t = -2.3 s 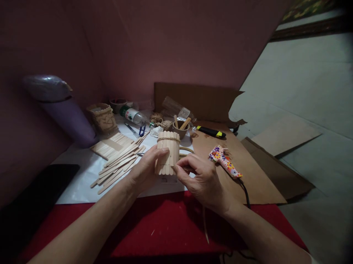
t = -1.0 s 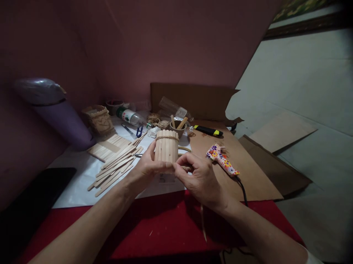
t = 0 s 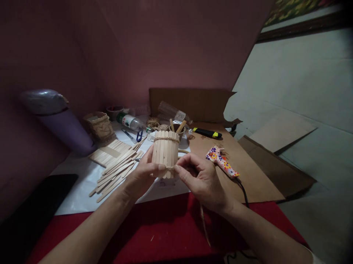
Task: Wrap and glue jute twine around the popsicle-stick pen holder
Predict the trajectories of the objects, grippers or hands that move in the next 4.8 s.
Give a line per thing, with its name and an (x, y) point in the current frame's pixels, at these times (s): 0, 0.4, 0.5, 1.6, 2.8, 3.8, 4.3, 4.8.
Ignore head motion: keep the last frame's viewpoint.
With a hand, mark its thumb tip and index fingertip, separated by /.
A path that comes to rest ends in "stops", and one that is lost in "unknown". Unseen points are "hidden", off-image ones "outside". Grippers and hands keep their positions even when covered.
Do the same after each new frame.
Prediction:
left hand: (166, 165)/(170, 146) (165, 166)/(170, 147) (164, 167)/(170, 147) (156, 165)/(167, 150) (156, 169)/(168, 149) (161, 171)/(168, 148) (161, 162)/(169, 146) (169, 169)/(168, 147)
right hand: (177, 167)/(177, 171) (175, 167)/(177, 172) (176, 168)/(178, 172) (175, 166)/(178, 171) (170, 172)/(179, 176) (167, 170)/(182, 174) stops

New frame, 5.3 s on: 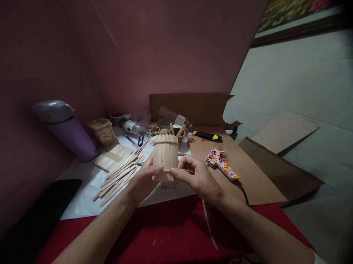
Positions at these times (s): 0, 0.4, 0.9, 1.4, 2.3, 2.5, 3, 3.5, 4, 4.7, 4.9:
length of jute twine: (204, 207) (203, 203) (203, 209) (203, 215) (205, 215) (205, 216) (206, 216) (171, 172) (172, 171) (175, 167) (175, 167)
left hand: (164, 165)/(170, 151) (166, 165)/(170, 150) (171, 169)/(166, 149) (171, 169)/(167, 149) (172, 170)/(169, 150) (173, 170)/(169, 150) (170, 168)/(166, 151) (164, 169)/(169, 155) (166, 171)/(169, 156) (171, 168)/(170, 154) (171, 171)/(171, 152)
right hand: (171, 169)/(180, 173) (176, 164)/(181, 169) (174, 169)/(179, 173) (176, 170)/(178, 175) (177, 167)/(178, 174) (177, 167)/(177, 174) (174, 170)/(176, 172) (177, 174)/(177, 180) (178, 169)/(181, 178) (180, 165)/(182, 174) (180, 165)/(182, 173)

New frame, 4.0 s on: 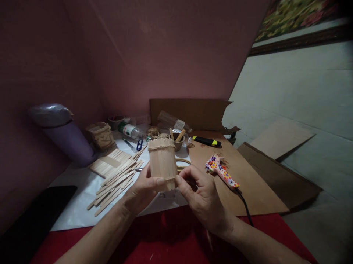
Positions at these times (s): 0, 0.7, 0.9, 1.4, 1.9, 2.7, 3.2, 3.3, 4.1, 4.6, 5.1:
popsicle-stick pen holder: (163, 162) (163, 160) (164, 161) (160, 158) (158, 160) (159, 162) (159, 160) (156, 158) stops
length of jute twine: (172, 179) (175, 175) (175, 175) (168, 181) (164, 217) (161, 229) (162, 223) (164, 220) stops
floral hot glue gun: (220, 169) (220, 169) (220, 169) (220, 169) (220, 169) (220, 169) (220, 169) (220, 169) (220, 169) (216, 168) (246, 150)
left hand: (166, 179)/(169, 163) (171, 177)/(170, 160) (171, 179)/(171, 159) (166, 174)/(166, 156) (158, 179)/(169, 156) (161, 184)/(169, 162) (157, 179)/(167, 154) (152, 176)/(165, 152) (148, 170)/(161, 148) (150, 172)/(164, 150) (152, 172)/(162, 149)
right hand: (178, 177)/(181, 187) (181, 173)/(182, 182) (180, 172)/(182, 181) (172, 187)/(171, 196) (177, 191)/(174, 198) (180, 179)/(175, 185) (186, 168)/(182, 168) (200, 156)/(196, 154) (223, 119)/(222, 120) (215, 176)/(217, 166) (236, 158)/(241, 162)

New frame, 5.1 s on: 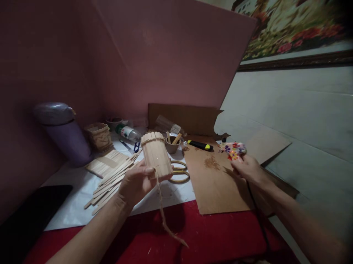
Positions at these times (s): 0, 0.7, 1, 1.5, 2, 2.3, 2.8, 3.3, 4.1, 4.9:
popsicle-stick pen holder: (156, 156) (161, 161) stops
length of jute twine: (162, 213) (157, 221) (156, 222) (158, 225) (158, 225) (158, 225) (158, 225) (158, 224) (157, 222) (156, 220)
floral hot glue gun: (234, 151) (201, 185) (206, 183) (195, 191) (189, 188) (192, 188) (194, 188) (199, 187) (206, 182) (213, 181)
left hand: (153, 170)/(162, 150) (157, 178)/(167, 161) (158, 178)/(169, 161) (162, 181)/(170, 158) (163, 180)/(171, 157) (163, 180)/(171, 158) (163, 180)/(171, 157) (163, 180)/(170, 157) (159, 178)/(170, 158) (158, 176)/(171, 154)
right hand: (226, 160)/(230, 164) (204, 210)/(196, 198) (208, 207)/(201, 204) (200, 210)/(183, 197) (192, 202)/(178, 191) (195, 203)/(183, 197) (195, 202)/(185, 200) (198, 202)/(185, 195) (199, 200)/(189, 195) (201, 199)/(190, 191)

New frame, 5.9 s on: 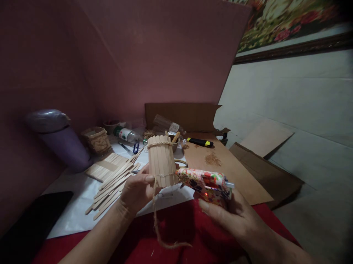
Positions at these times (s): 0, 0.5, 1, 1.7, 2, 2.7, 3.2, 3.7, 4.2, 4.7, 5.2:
length of jute twine: (156, 222) (156, 222) (154, 223) (153, 222) (153, 222) (152, 223) (153, 223) (154, 222) (157, 223) (166, 217) (176, 181)
floral hot glue gun: (206, 185) (207, 185) (208, 185) (209, 185) (208, 185) (207, 185) (209, 184) (217, 172) (206, 162) (212, 165) (212, 165)
left hand: (154, 178)/(169, 156) (153, 178)/(167, 155) (151, 177)/(165, 160) (150, 177)/(165, 158) (149, 178)/(164, 161) (150, 178)/(164, 162) (150, 178)/(165, 157) (149, 176)/(168, 156) (152, 176)/(167, 156) (170, 176)/(162, 155) (170, 178)/(168, 158)
right hand: (199, 199)/(185, 184) (200, 199)/(186, 183) (201, 199)/(187, 187) (200, 199)/(186, 180) (200, 201)/(188, 177) (201, 203)/(187, 194) (200, 202)/(182, 190) (206, 189)/(216, 218) (208, 166)/(210, 161) (169, 195)/(176, 183) (180, 183)/(179, 189)

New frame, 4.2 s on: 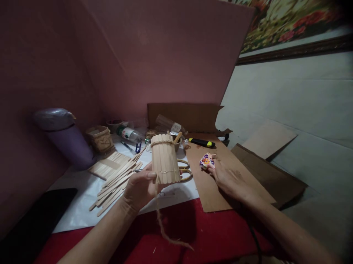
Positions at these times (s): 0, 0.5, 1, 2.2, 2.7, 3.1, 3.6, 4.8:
popsicle-stick pen holder: (165, 158) (166, 158) (169, 160) (170, 164) (171, 164) stops
length of jute twine: (160, 221) (168, 215) (178, 180) stops
left hand: (155, 175)/(170, 155) (172, 175)/(165, 155) (173, 177)/(170, 157) (170, 179)/(175, 159) (166, 180)/(176, 160) (170, 182)/(179, 162) (169, 181)/(174, 164) (170, 188)/(178, 163)
right hand: (210, 166)/(212, 162) (171, 193)/(178, 182) (183, 182)/(181, 188) (184, 177)/(187, 189) (187, 178)/(186, 188) (187, 179)/(188, 190) stops

